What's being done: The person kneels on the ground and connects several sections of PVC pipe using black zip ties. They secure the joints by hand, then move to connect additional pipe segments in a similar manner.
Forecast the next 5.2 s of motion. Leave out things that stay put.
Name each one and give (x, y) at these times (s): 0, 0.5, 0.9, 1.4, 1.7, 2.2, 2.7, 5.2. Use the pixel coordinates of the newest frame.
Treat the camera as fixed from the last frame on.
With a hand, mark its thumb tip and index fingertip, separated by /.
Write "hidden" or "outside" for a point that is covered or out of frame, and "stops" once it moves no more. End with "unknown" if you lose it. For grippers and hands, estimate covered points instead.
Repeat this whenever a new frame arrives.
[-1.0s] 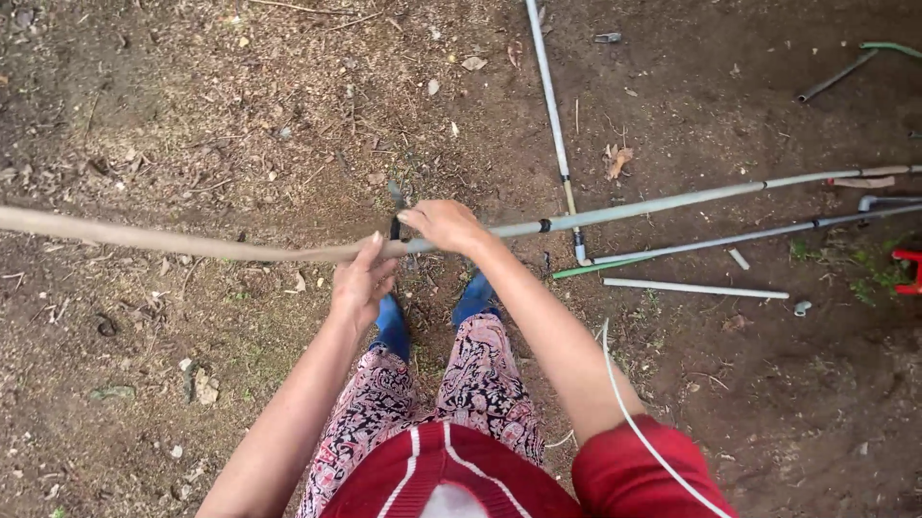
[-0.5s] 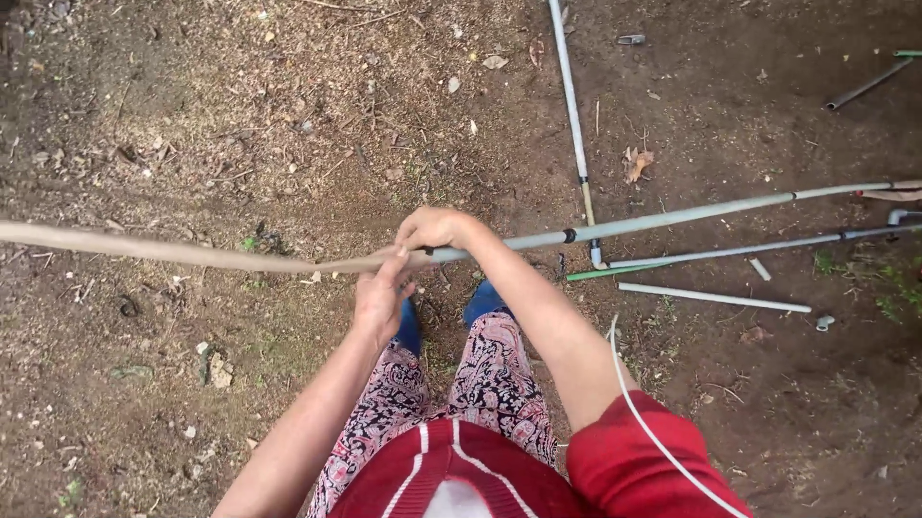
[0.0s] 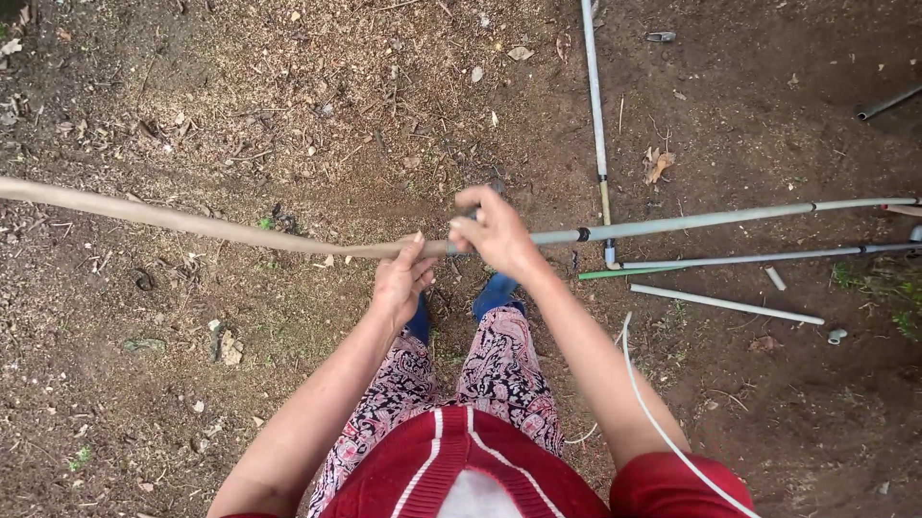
brown pipe section: (209, 227) (226, 210) (241, 219) (312, 295) (327, 315) (322, 339) (336, 330) (510, 356)
long gray jointed pipe with black bands: (735, 216) (741, 206) (758, 208) (790, 224) (792, 235) (792, 241) (798, 233) (699, 220)
black tie strip: (474, 211) (438, 278) (492, 218) stops
left hand: (423, 236)/(419, 236) (420, 218)/(415, 222) (423, 221)/(418, 224) (410, 303)/(414, 301) (419, 321)/(405, 293) (413, 325)/(404, 321) (354, 345)/(339, 334) (501, 348)/(513, 373)
right hand: (458, 224)/(456, 202) (453, 296)/(448, 287) (540, 236)/(520, 246) (525, 254)/(529, 257) (521, 269)/(536, 265) (535, 269)/(533, 270) (553, 259)/(552, 258) outside/(657, 508)

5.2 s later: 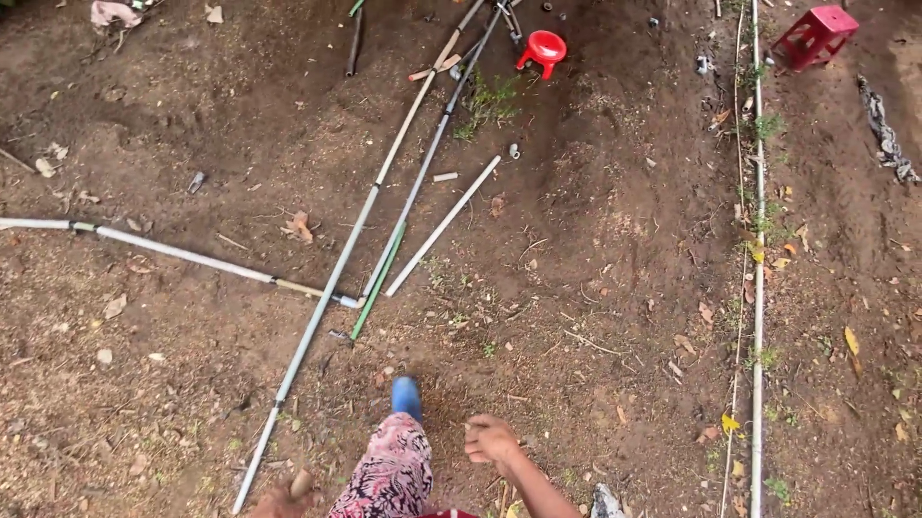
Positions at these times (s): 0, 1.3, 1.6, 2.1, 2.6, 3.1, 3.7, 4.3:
brown pipe section: (298, 488) (572, 159) (526, 202) (484, 197) (454, 225) (455, 257) (455, 256) (440, 261)
straight white PVC pipe: (444, 226) (444, 226) (444, 226) (444, 226) (444, 226) (444, 226) (435, 233) (435, 278)
left hand: (277, 499)/(322, 490) (512, 139)/(509, 147) (448, 211)/(453, 216) (402, 218)/(414, 220) (437, 218)/(444, 228) (443, 259)/(449, 255) (447, 250)/(447, 251) (426, 249)/(430, 255)
right hand: (471, 431)/(465, 421) (550, 205)/(557, 205) (529, 231)/(514, 214) (502, 200)/(485, 197) (467, 228)/(457, 234) (442, 241)/(436, 238) (431, 249)/(425, 250) (395, 277)/(393, 278)

